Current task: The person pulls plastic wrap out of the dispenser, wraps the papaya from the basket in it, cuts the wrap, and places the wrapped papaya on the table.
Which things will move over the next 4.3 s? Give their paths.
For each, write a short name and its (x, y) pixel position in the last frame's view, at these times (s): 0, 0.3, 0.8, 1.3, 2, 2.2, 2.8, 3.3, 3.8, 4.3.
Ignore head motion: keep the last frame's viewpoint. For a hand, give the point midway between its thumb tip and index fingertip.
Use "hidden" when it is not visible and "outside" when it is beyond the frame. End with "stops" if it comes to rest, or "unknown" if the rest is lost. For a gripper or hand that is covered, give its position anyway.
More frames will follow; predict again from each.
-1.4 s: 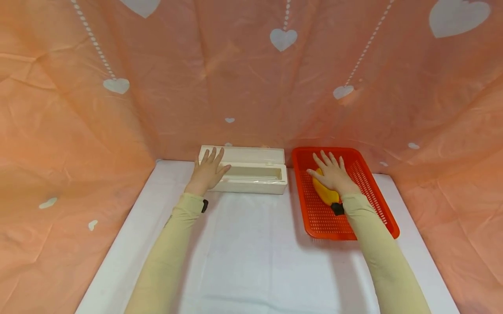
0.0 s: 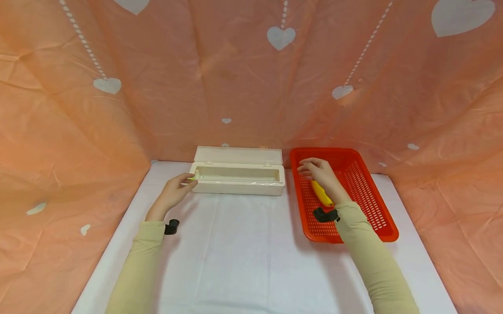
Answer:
left hand: (193, 179) (187, 186) (186, 193) (192, 192) (198, 190) (197, 191) (196, 190) (195, 190) (192, 180) (193, 172)
right hand: (300, 163) (286, 172) (266, 190) (273, 200) (273, 195) (272, 194) (273, 195) (275, 190) (275, 181) (276, 175)

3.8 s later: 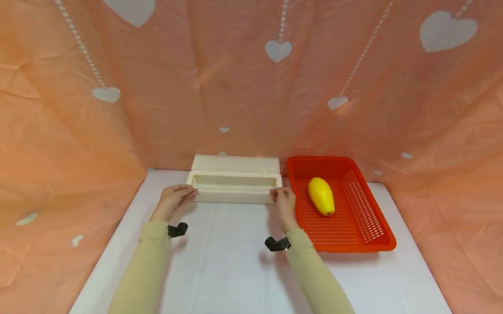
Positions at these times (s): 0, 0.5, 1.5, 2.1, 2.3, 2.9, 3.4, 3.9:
clear plastic wrap: (234, 189) (235, 186) (236, 181) (236, 178) (236, 177) (235, 173) (235, 172) (235, 169)
left hand: (190, 188) (190, 180) (192, 172) (190, 165) (189, 164) (189, 160) (189, 158) (189, 154)
right hand: (273, 189) (274, 183) (277, 173) (278, 166) (278, 164) (277, 158) (279, 156) (280, 153)

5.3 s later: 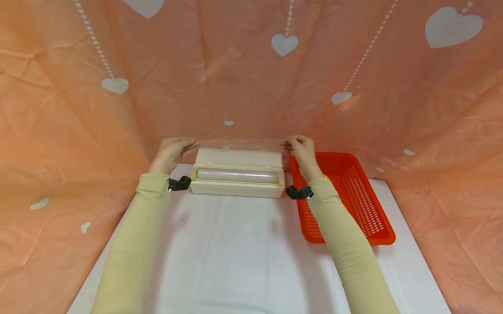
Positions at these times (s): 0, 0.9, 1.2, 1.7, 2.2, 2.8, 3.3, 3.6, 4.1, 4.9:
clear plastic wrap: (239, 158) (240, 156) (240, 156) (240, 155) (239, 153) (240, 152) (241, 151) (240, 150) (241, 148) (241, 145)
left hand: (192, 139) (192, 134) (192, 133) (191, 134) (189, 133) (189, 129) (191, 126) (191, 124) (189, 120) (189, 113)
right hand: (283, 138) (287, 137) (287, 136) (287, 134) (287, 132) (288, 130) (289, 131) (289, 128) (290, 124) (293, 120)

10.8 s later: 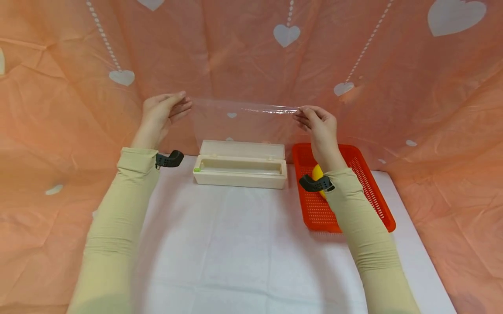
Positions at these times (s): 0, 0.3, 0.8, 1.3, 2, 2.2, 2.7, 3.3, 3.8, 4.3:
clear plastic wrap: (242, 135) (240, 148) (235, 183) (238, 213) (238, 221) stops
left hand: (183, 93) (175, 114) (169, 183) (183, 233) (185, 254) (184, 256) (181, 262) stops
right hand: (299, 107) (299, 133) (290, 190) (281, 237) (275, 264) (275, 268) (275, 276) (279, 263) (271, 226) (298, 182)

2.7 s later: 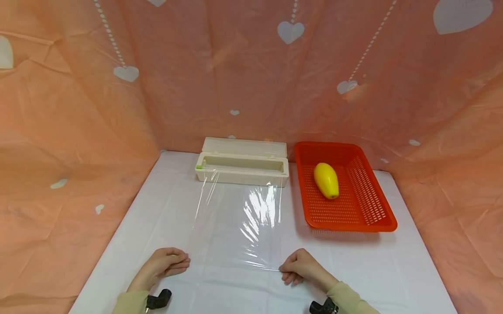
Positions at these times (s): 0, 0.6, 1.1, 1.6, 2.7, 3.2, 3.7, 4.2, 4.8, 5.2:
yellow papaya: (326, 181) (326, 181) (326, 181) (326, 181) (326, 181) (323, 180) (325, 181) (326, 179) (318, 166) (289, 169)
left hand: (183, 258) (183, 259) (183, 258) (182, 257) (182, 257) (183, 254) (184, 251) (183, 249) (183, 247) (184, 244)
right hand: (276, 274) (281, 260) (273, 223) (300, 180) (338, 159) (329, 170) (328, 175) (329, 173) (322, 162) (292, 165)

